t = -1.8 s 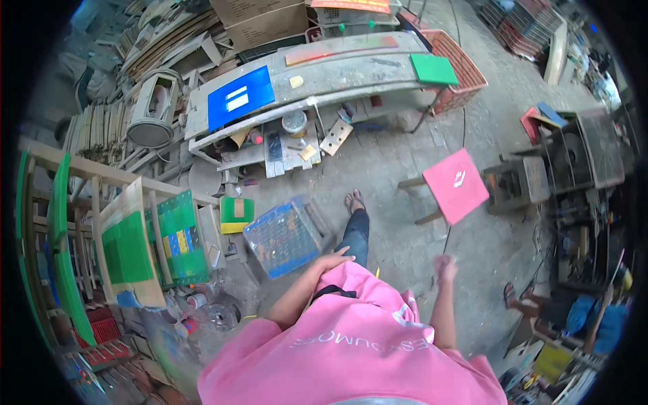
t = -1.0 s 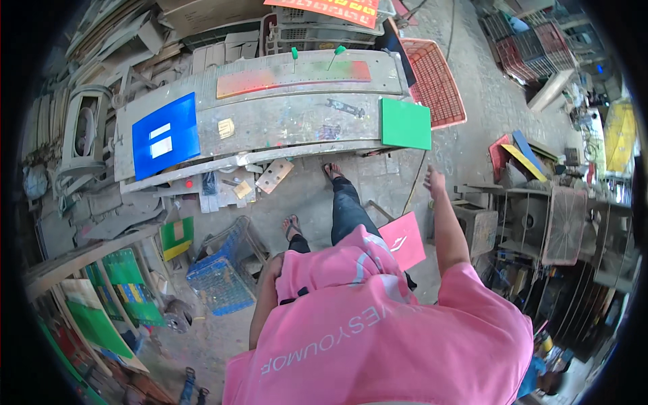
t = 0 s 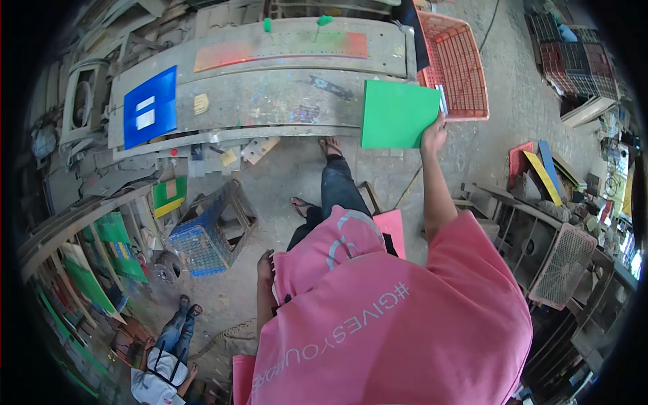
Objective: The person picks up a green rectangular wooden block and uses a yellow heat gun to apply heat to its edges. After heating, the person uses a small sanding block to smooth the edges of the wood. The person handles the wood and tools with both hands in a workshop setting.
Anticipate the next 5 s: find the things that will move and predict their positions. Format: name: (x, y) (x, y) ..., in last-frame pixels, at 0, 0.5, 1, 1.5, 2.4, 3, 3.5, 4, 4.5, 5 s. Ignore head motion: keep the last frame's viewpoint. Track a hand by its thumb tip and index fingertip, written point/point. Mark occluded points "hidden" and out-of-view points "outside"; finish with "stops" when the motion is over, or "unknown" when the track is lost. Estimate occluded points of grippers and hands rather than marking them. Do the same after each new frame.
green rectangular wooden block: (399, 114) (248, 223) (258, 275) (283, 235) (290, 271) (291, 261) (284, 278) (321, 363) (342, 384) (324, 381)
left hand: (267, 249)/(275, 250) (244, 262)/(223, 236) (268, 287)/(265, 283) (294, 253)/(296, 240) (298, 264)/(290, 248) (299, 272)/(293, 257) (300, 278)/(286, 266) (358, 381)/(347, 374) (357, 392)/(363, 389) (336, 366)/(343, 366)
right hand: (441, 110)/(429, 124) (285, 140)/(295, 164) (311, 200)/(323, 182) (292, 206)/(285, 181) (316, 295)/(291, 297) (345, 306)/(322, 308) (269, 305)/(273, 297) (304, 369)/(298, 365) (329, 391)/(331, 386) (269, 275)/(265, 267)

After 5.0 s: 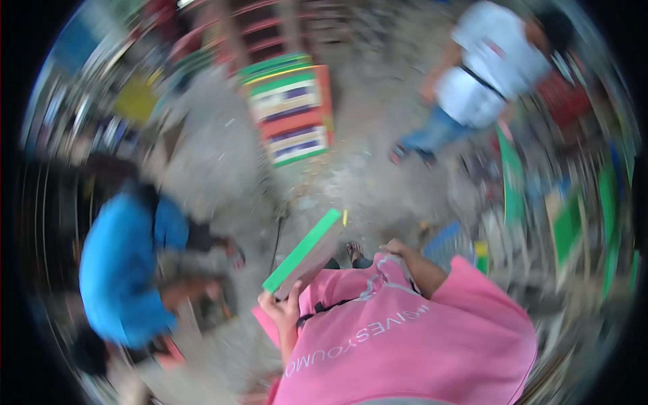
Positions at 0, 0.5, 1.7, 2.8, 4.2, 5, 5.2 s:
green rectangular wooden block: (305, 253) (370, 230) (465, 325) (404, 349) (398, 356) (475, 350) (479, 345)
left hand: (296, 282)/(286, 283) (361, 223)/(355, 201) (480, 320)/(486, 314) (424, 343)/(428, 343) (418, 346)/(421, 346) (485, 336)/(486, 335) (489, 332)/(493, 329)
right hand: (378, 246)/(384, 251) (409, 323)/(405, 320) (292, 212)/(291, 207) (303, 244)/(301, 236) (319, 294)/(318, 286) (378, 343)/(376, 339) (393, 374)/(392, 370)

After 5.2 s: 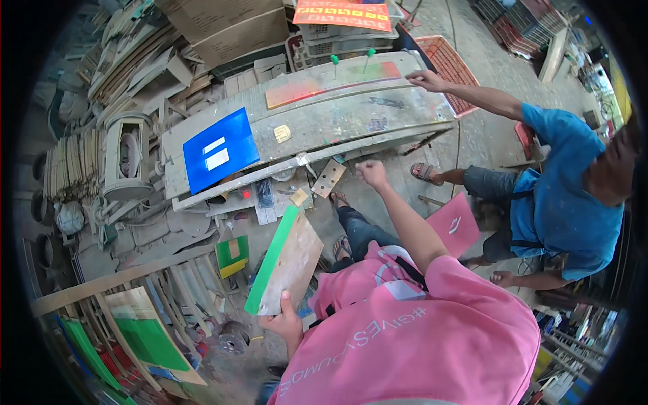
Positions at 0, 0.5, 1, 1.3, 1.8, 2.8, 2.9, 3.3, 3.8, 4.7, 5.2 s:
green rectangular wooden block: (285, 261) (259, 247) (239, 243) (248, 219) (299, 194) (458, 141) (461, 142) (475, 174) (505, 250) (544, 319) (550, 323)
left hand: (281, 291)/(270, 287) (258, 273)/(245, 276) (235, 269)/(228, 270) (240, 246)/(231, 241) (283, 222)/(273, 215) (440, 152)/(435, 142) (445, 147)/(437, 140) (477, 177)/(477, 170) (502, 253)/(506, 246) (538, 319)/(547, 317) (543, 320)/(552, 318)
right hand: (357, 164)/(357, 170) (323, 136)/(322, 139) (330, 155)/(332, 160) (357, 193)/(357, 197) (360, 219)/(364, 220) (375, 228)/(377, 233) (371, 221)/(371, 225) (391, 233)/(389, 238) (413, 262)/(409, 263) (544, 355)/(542, 328) (555, 352)/(550, 330)

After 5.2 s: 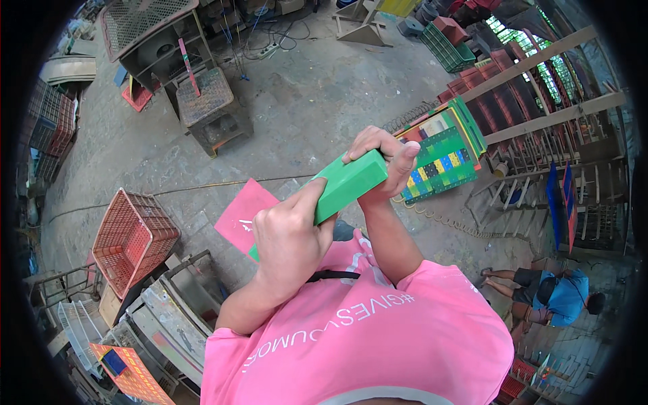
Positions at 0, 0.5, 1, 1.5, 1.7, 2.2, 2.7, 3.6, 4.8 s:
green rectangular wooden block: (334, 188) (419, 112) (450, 80) (448, 79) (449, 80) (430, 68) (382, 28) outside outside
left hand: (330, 208)/(324, 184) (409, 131)/(406, 104) (430, 111)/(429, 85) (432, 115)/(431, 88) (433, 108)/(433, 84) (422, 91)/(419, 71) (378, 34)/(369, 25) outside outside
right hand: (414, 145)/(353, 158) (436, 90)/(419, 102) (462, 95)/(461, 74) (456, 115)/(462, 99) (460, 104)/(465, 83) (447, 86)/(435, 65) (395, 25)/(381, 24) outside outside

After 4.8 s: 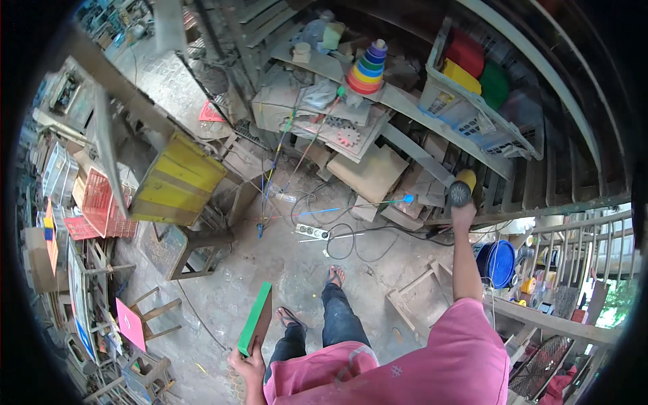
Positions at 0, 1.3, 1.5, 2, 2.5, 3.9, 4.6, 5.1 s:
green rectangular wooden block: (256, 320) (148, 380) (152, 380) (155, 377) (156, 377) (146, 384) (161, 375) (213, 385)
yellow heat gun: (463, 186) outside outside outside outside outside outside outside
left hand: (253, 339)/(248, 337) (161, 385)/(145, 384) (168, 386)/(150, 384) (165, 379)/(150, 376) (162, 378)/(150, 375) (160, 391)/(144, 387) (164, 382)/(158, 377) (214, 397)/(205, 381)
right hand: (455, 200)/(464, 195) outside outside outside outside outside outside outside

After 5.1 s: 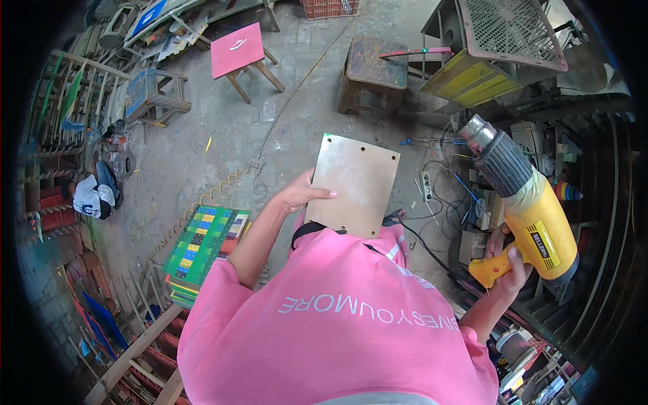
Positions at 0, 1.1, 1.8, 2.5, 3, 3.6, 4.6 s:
green rectangular wooden block: (352, 185) (360, 121) (353, 86) (356, 86) (354, 88) (352, 84) (340, 76)
yellow heat gun: (529, 205) (511, 229) (500, 249) (503, 241) (509, 251) (509, 253) (514, 249)
left hand: (336, 194)/(337, 172) (349, 136)/(343, 111) (326, 116)/(335, 86) (317, 116)/(327, 87) (320, 117)/(331, 88) (309, 105)/(330, 80) (305, 103)/(322, 76)
right hand: (510, 252)/(507, 226) (480, 277)/(506, 251) (486, 283)/(512, 260) (483, 276)/(508, 253) (490, 277)/(514, 254) (495, 282)/(519, 262) (493, 285)/(515, 267)

